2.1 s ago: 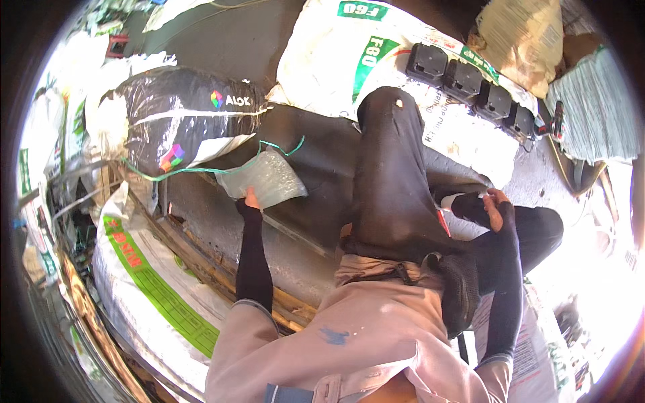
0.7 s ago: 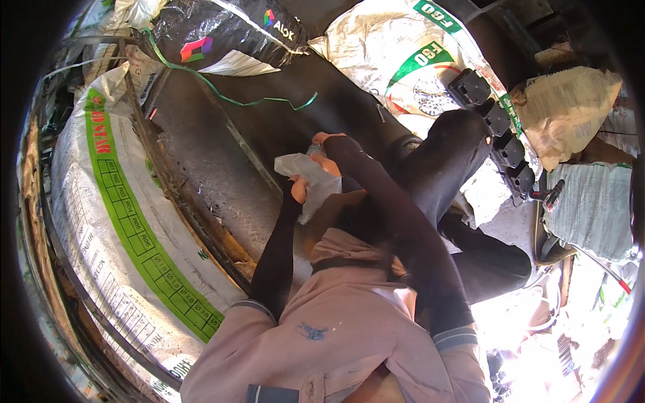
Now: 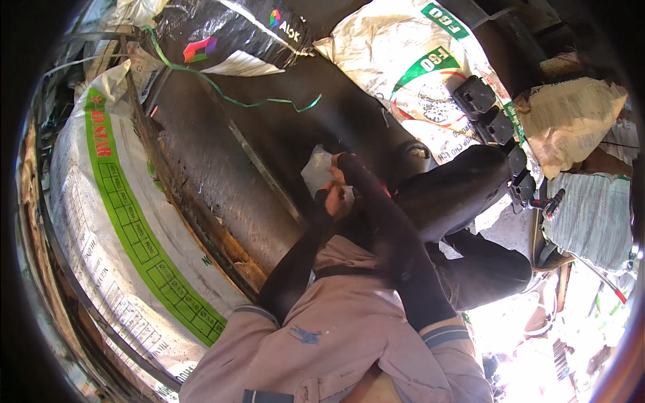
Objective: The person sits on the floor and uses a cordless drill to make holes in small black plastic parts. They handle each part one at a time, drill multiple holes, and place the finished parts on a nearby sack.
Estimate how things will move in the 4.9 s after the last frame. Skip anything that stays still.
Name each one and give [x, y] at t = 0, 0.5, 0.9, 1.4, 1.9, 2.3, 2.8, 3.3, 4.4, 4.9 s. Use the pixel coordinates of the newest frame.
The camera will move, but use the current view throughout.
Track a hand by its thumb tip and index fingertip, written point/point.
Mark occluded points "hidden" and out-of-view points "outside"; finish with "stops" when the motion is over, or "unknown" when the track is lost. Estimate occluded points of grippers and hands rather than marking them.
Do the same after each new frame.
left hand: [336, 183]/[338, 184] [320, 165]/[326, 170] [309, 172]/[315, 174] [309, 171]/[319, 176] [316, 174]/[322, 183] [315, 182]/[316, 179] [310, 179]/[306, 190] [291, 191]/[282, 193] [320, 178]/[318, 182] [321, 171]/[319, 174]
right hand: [328, 170]/[334, 165] [331, 176]/[333, 173] [322, 178]/[325, 174] [324, 175]/[324, 174] [317, 187]/[326, 187] [315, 179]/[318, 178] [329, 170]/[335, 157] [348, 160]/[350, 158] [357, 145]/[360, 138] [509, 209]/[509, 207]

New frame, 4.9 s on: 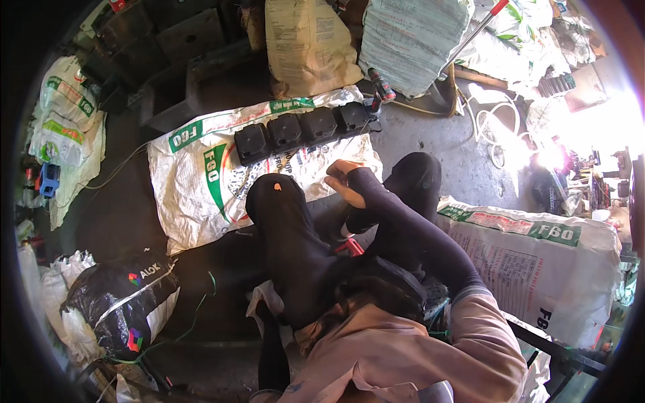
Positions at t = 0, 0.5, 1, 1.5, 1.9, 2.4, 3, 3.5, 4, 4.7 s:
clear plastic bag of screws: [267, 302] [267, 316] [266, 310] [264, 305] stops
handful of metal screws: hidden hidden [278, 180] [270, 165] [256, 164] [232, 179] hidden hidden hidden hidden
black square plastic housing: [252, 142] [252, 142] [252, 142] [252, 142] [254, 148] [255, 130] [275, 195] [281, 222] stops
red and gray cordless drill: [380, 91] [380, 91] [380, 91] [380, 91] [380, 91] [380, 91] [380, 91] [380, 91] [381, 97] [412, 139]
left hand: [271, 299]/[274, 301] [254, 314]/[256, 316] [264, 178]/[275, 158] [257, 159]/[268, 147] [235, 164]/[257, 149] [219, 171]/[232, 159] [233, 169]/[251, 169] [227, 192]/[243, 197] [229, 188]/[245, 188] [259, 172]/[277, 174]
right hand: [328, 181]/[331, 175] [331, 200]/[331, 194] [311, 187]/[310, 174] [282, 148]/[282, 127] [255, 157]/[237, 136] [267, 148]/[261, 98] [287, 263]/[266, 215] [367, 126]/[385, 128] [371, 110]/[373, 108] [397, 174]/[392, 158]

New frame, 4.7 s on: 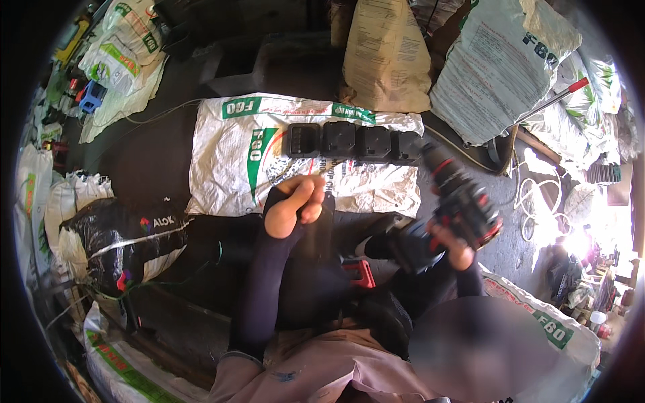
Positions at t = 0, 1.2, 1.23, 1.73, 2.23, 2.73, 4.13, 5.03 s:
black square plastic housing: [314, 232] [314, 232] [314, 232] [309, 219] [297, 228] [298, 230] [308, 251] [298, 249]
red and gray cordless drill: [462, 207] [369, 282] [369, 281] [370, 261] [362, 263] [348, 272] [271, 271] [342, 270]
left hand: [306, 182]/[322, 189] [299, 184]/[308, 194] [299, 184]/[309, 194] [280, 192]/[284, 183] [280, 227]/[261, 220] [284, 235]/[284, 227] [305, 260]/[279, 252] [290, 257]/[268, 251]
right hand: [434, 227]/[434, 209] [369, 281]/[371, 260] [369, 279]/[371, 259] [375, 267]/[371, 251] [376, 269]/[365, 258] [373, 283]/[371, 262] [351, 298]/[338, 260] [392, 274]/[381, 255]

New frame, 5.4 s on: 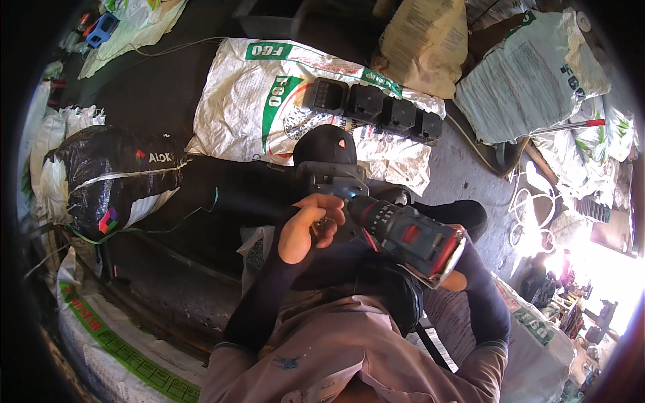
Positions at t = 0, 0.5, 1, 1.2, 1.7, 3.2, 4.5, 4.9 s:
red and gray cordless drill: [410, 238] [416, 261] [410, 268] [406, 268] [405, 269] [428, 272] [386, 273] [381, 273]
left hand: [323, 211]/[337, 206] [323, 197]/[335, 205] [318, 190]/[329, 208] [316, 189]/[328, 208] [316, 187]/[327, 205] [322, 202]/[303, 198] [332, 200]/[317, 199] [327, 213]/[319, 212]
right hand: [414, 271]/[411, 245] [416, 290]/[415, 264] [412, 297]/[405, 253] [408, 297]/[400, 256] [403, 294]/[399, 253] [424, 291]/[419, 260] [395, 301]/[385, 244] [392, 303]/[382, 249]

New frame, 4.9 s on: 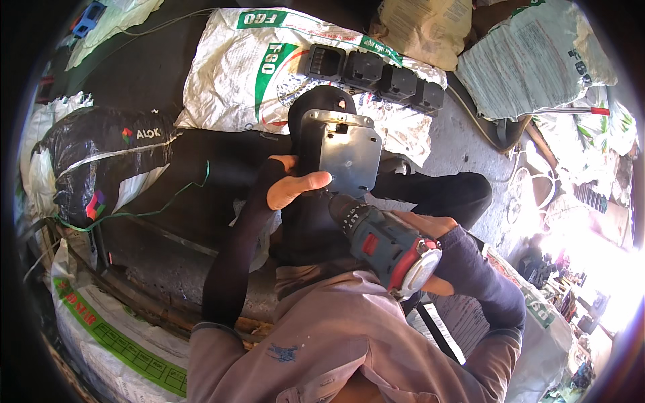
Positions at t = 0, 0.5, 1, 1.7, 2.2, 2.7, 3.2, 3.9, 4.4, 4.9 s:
handful of metal screws: hidden hidden hidden hidden hidden hidden hidden [323, 173] [312, 185] hidden
red and gray cordless drill: [388, 245] [376, 248] [418, 278] [414, 233] [419, 236] [425, 238] [440, 225] [436, 239] [431, 232] [434, 238]
left hand: [327, 178]/[318, 179] [333, 174]/[322, 179] [327, 168]/[320, 173] [305, 170]/[293, 177] [340, 182]/[335, 192] [400, 230]/[418, 181] [352, 167]/[382, 175] [317, 143]/[337, 144] [318, 153]/[332, 150] [324, 157]/[331, 167]
right hand: [401, 279]/[388, 218] [386, 280]/[382, 217] [424, 284]/[415, 235] [415, 267]/[411, 211] [418, 266]/[415, 215] [409, 255]/[412, 216] [431, 285]/[430, 286] [476, 233]/[481, 250] [464, 232]/[469, 248] [422, 238]/[416, 214]

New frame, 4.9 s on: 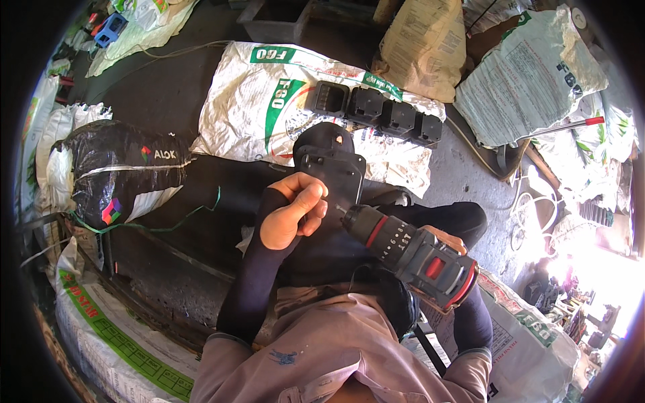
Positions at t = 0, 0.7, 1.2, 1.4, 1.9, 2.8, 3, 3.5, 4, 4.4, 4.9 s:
red and gray cordless drill: [418, 258] [394, 281] [387, 268] [387, 266] [377, 266] [407, 273] [428, 238] [423, 246] [425, 252] [427, 251] [419, 233]
left hand: [317, 184]/[324, 193] [316, 208]/[312, 212] [322, 205]/[308, 212] [324, 207]/[304, 214] [324, 206]/[306, 213] [283, 211]/[286, 208] [315, 193]/[325, 181] [328, 184]/[341, 166] [327, 176]/[333, 176] [325, 180]/[332, 187] [300, 170]/[295, 165]
right hand: [407, 257]/[401, 236] [401, 308]/[391, 250] [395, 300]/[388, 239] [394, 297]/[387, 239] [387, 293]/[379, 234] [411, 292]/[400, 245] [420, 270]/[423, 240] [417, 282]/[418, 241] [426, 290]/[419, 243] [420, 284]/[419, 240] [417, 267]/[418, 228]

